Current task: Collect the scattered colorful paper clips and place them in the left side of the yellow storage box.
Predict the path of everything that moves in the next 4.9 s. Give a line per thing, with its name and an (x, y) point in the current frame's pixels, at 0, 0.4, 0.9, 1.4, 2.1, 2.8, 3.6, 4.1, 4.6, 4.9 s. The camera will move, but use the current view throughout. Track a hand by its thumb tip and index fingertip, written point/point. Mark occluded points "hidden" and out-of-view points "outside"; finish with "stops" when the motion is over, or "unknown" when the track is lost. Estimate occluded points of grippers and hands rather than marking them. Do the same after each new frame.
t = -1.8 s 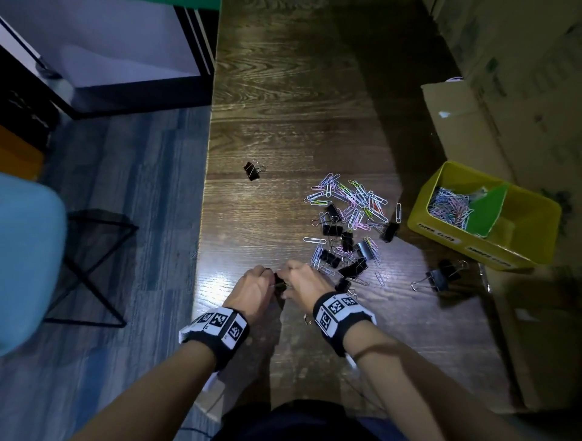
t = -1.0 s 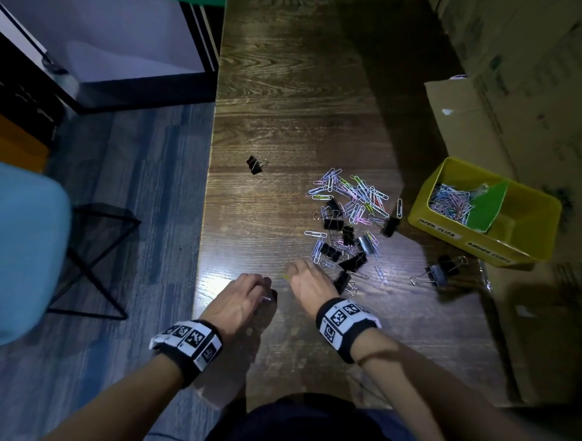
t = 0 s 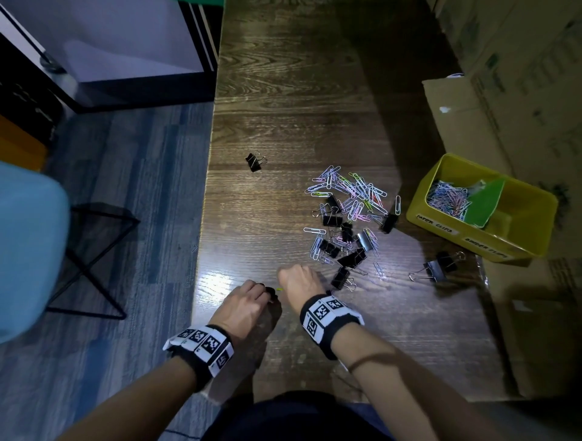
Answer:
black binder clip: hidden hidden hidden (291, 290) (329, 301) stops
black binder clip: (365, 241) (365, 241) (365, 241) (365, 241) (365, 241) (365, 241) (365, 241) (365, 241) (381, 243) (392, 244)
bunch of colorful paper clips: (272, 294) (274, 295) (257, 278) (236, 291) (226, 293) (337, 244) (467, 187) hidden hidden hidden
left hand: (263, 312)/(262, 310) (258, 308)/(262, 303) (251, 288)/(244, 282) (236, 302)/(228, 291) (231, 275)/(229, 294) (258, 267)/(242, 287) (490, 170)/(484, 182) (371, 259)/(361, 245) (356, 267)/(358, 253) (347, 273)/(355, 270)
right hand: (296, 279)/(288, 279) (286, 298)/(285, 299) (276, 294)/(281, 290) (283, 284)/(276, 278) (252, 278)/(253, 288) (276, 304)/(268, 294) (471, 178)/(455, 185) (405, 232)/(394, 219) (380, 254)/(363, 233) (391, 253)/(386, 232)

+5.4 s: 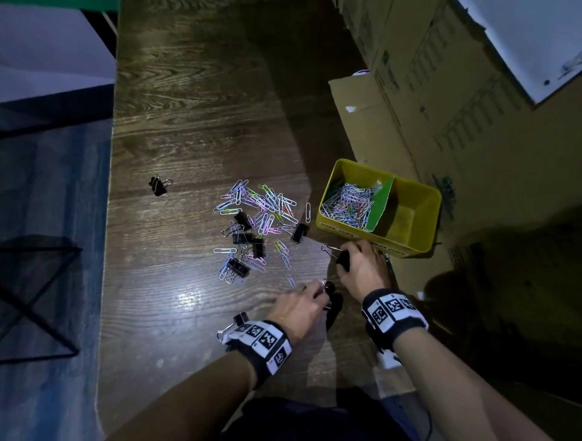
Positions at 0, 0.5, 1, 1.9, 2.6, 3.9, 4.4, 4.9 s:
black binder clip: (344, 260) hidden hidden (331, 254) hidden hidden hidden hidden
black binder clip: (238, 267) (238, 267) (238, 267) (235, 263) (325, 258) hidden (334, 259) (334, 259)
black binder clip: (243, 238) (238, 232) (232, 234) (192, 235) (183, 249) stops
black binder clip: (243, 221) (241, 221) (240, 225) (188, 224) (171, 238) stops
black binder clip: (258, 248) (257, 248) (279, 253) (346, 269) stops
bunch of colorful paper clips: (261, 206) (261, 206) (261, 206) (261, 206) (261, 206) (261, 206) (248, 198) (256, 229)
left hand: (320, 306)/(321, 298) (241, 237)/(240, 213) (230, 235)/(229, 229) (188, 234)/(187, 232) (237, 267)/(239, 263) (301, 253)/(312, 242) (297, 225)/(305, 204) (249, 201)/(250, 179)
right hand: (340, 266)/(343, 249) (278, 259)/(260, 239) (267, 251)/(264, 248) (250, 273)/(221, 260) (321, 262)/(323, 254) (324, 262)/(329, 260) (287, 275)/(283, 269) (282, 245)/(292, 209)

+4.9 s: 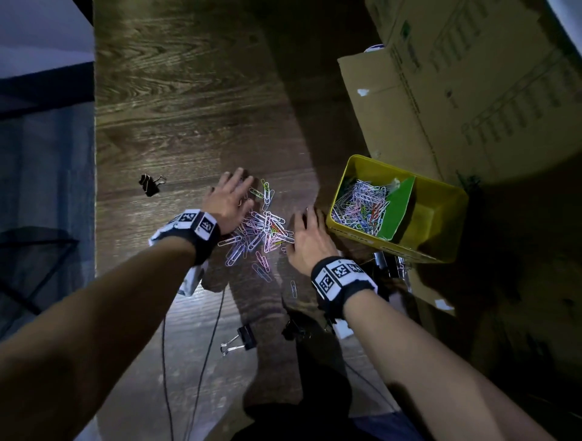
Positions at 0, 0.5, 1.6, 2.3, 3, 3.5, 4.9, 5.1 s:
bunch of colorful paper clips: (259, 232) (272, 247) (273, 252) (261, 262) (275, 211) (382, 198) hidden hidden
bunch of colorful paper clips: hidden hidden hidden hidden (334, 223) (391, 177) hidden hidden
left hand: (251, 201)/(251, 176) (265, 231)/(268, 204) (260, 237)/(265, 212) (249, 260)/(252, 252) (280, 221)/(283, 214) (374, 204)/(374, 203) (247, 277)/(248, 245) (253, 275)/(252, 255)
right hand: (288, 250)/(299, 210) (293, 291)/(288, 249) (280, 269)/(291, 225) (290, 257)/(288, 259) (327, 228)/(329, 212) (385, 179)/(387, 169) (265, 286)/(269, 246) (270, 269)/(275, 263)

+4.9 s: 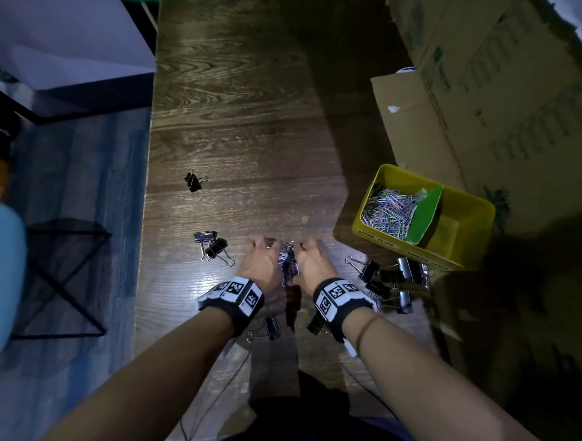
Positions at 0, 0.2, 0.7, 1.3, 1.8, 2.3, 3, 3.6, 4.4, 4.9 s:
yellow storage box: (424, 218) (424, 218) (424, 218) (424, 218) (424, 218) (424, 215) (383, 200) stops
bunch of colorful paper clips: (286, 260) (286, 261) (274, 252) (309, 208) (403, 199) hidden hidden hidden hidden hidden
bunch of colorful paper clips: hidden hidden (306, 249) (373, 230) (431, 194) (389, 205) hidden hidden hidden hidden
left hand: (275, 272)/(278, 242) (281, 270)/(281, 252) (274, 259)/(267, 259) (306, 211)/(312, 209) (399, 211)/(391, 214) (316, 215)/(326, 193) (263, 273)/(272, 243) (283, 294)/(273, 258) (283, 277)/(288, 265) (275, 270)/(276, 262)
right hand: (292, 281)/(298, 245) (298, 266)/(302, 261) (298, 254)/(306, 244) (362, 237)/(372, 224) (421, 193)/(430, 184) (375, 215)/(384, 191) (342, 234)/(324, 217) (288, 295)/(311, 244) (300, 274)/(298, 271) (304, 269)/(304, 260)

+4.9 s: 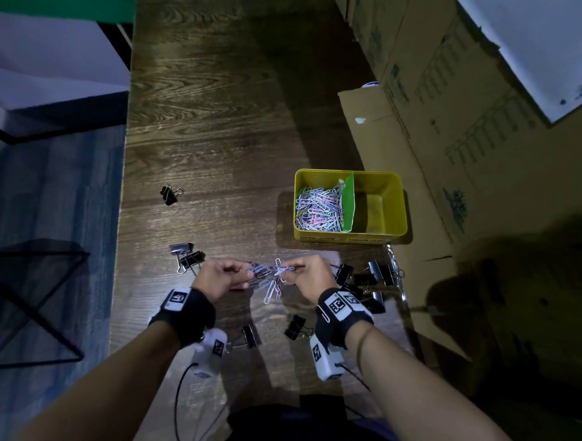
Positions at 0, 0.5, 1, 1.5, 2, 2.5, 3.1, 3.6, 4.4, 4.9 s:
bunch of colorful paper clips: (260, 271) (320, 199) hidden hidden hidden hidden hidden hidden hidden hidden
bunch of colorful paper clips: (283, 269) (344, 201) (313, 207) hidden hidden hidden hidden hidden hidden hidden
bunch of colorful paper clips: (272, 290) (272, 290) (272, 290) (268, 279) hidden hidden (262, 283) (239, 278) (264, 284) (264, 234)
bunch of colorful paper clips: hidden hidden hidden hidden hidden hidden (300, 279) hidden hidden (357, 226)
left hand: (251, 277)/(252, 270) (325, 199)/(325, 195) (270, 218)/(276, 214) (264, 294)/(266, 269) (267, 296)/(267, 272) (263, 293)/(260, 288) (252, 278)/(254, 280) (243, 262)/(244, 274) (265, 283)/(266, 275) (257, 228)/(258, 235)
right hand: (279, 275)/(279, 266) (339, 209)/(341, 197) (320, 216)/(313, 196) (271, 298)/(282, 272) (288, 292)/(279, 288) (288, 290)/(282, 287) (301, 268)/(291, 268) (280, 289)/(285, 290) (273, 288)/(285, 296) (352, 217)/(353, 223)

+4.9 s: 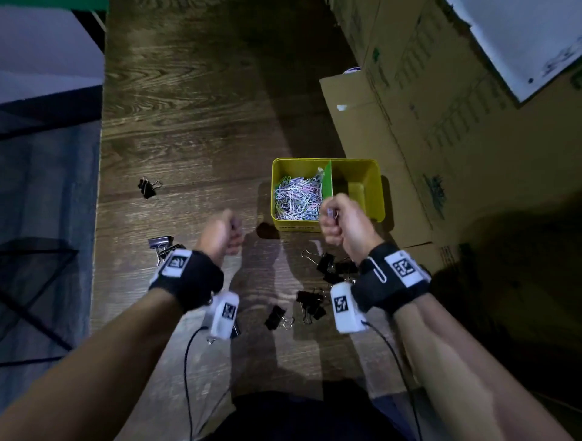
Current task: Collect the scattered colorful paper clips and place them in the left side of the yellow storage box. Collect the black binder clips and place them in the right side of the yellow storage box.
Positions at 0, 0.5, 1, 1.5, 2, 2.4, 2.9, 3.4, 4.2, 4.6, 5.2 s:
yellow storage box: (327, 194) (327, 194) (328, 195) (312, 186) stops
black binder clip: (147, 188) (147, 188) (147, 188) (154, 192) (191, 259) (229, 329) hidden hidden hidden hidden hidden
black binder clip: (234, 329) (234, 329) (234, 329) (234, 329) (234, 329) (234, 329) (253, 324) (259, 320) (258, 311) (235, 317) hidden
black binder clip: (310, 301) (310, 301) (310, 301) (310, 301) (310, 301) (310, 301) (283, 306) (278, 294) stops
black binder clip: (326, 263) (326, 263) (326, 263) (326, 263) (326, 263) (326, 263) (288, 267) (280, 260) stops
black binder clip: (172, 253) (172, 253) (172, 253) (172, 253) (172, 253) (172, 253) (248, 276) (257, 268) (266, 268) stops
black binder clip: (161, 242) (161, 242) (161, 242) (161, 242) (207, 243) (253, 260) stops
black binder clip: hidden hidden hidden hidden hidden hidden hidden (320, 313) (319, 296) (331, 297) hidden
black binder clip: hidden hidden hidden hidden hidden (342, 269) (303, 282) (294, 269) stops
bunch of colorful paper clips: (236, 224) (296, 188) hidden hidden hidden hidden hidden hidden hidden hidden hidden
bunch of colorful paper clips: (331, 214) (307, 191) hidden hidden hidden hidden hidden hidden hidden hidden hidden
left hand: (234, 219)/(234, 226) (295, 180)/(303, 182) (197, 191)/(203, 188) (167, 197)/(162, 181) (229, 262)/(229, 250) (241, 295)/(233, 259) (281, 338)/(258, 273) (284, 333)/(265, 270) (268, 324)/(258, 287) (238, 331)/(247, 313) (251, 302)/(265, 295)
right hand: (327, 205)/(327, 210) (304, 179)/(301, 189) (273, 225)/(273, 207) (265, 217)/(259, 207) (301, 228)/(290, 224) (320, 292)/(344, 237) (283, 302)/(297, 258) (294, 326)/(321, 264) (315, 308)/(329, 252) (338, 308)/(330, 283) (319, 267)/(327, 265)

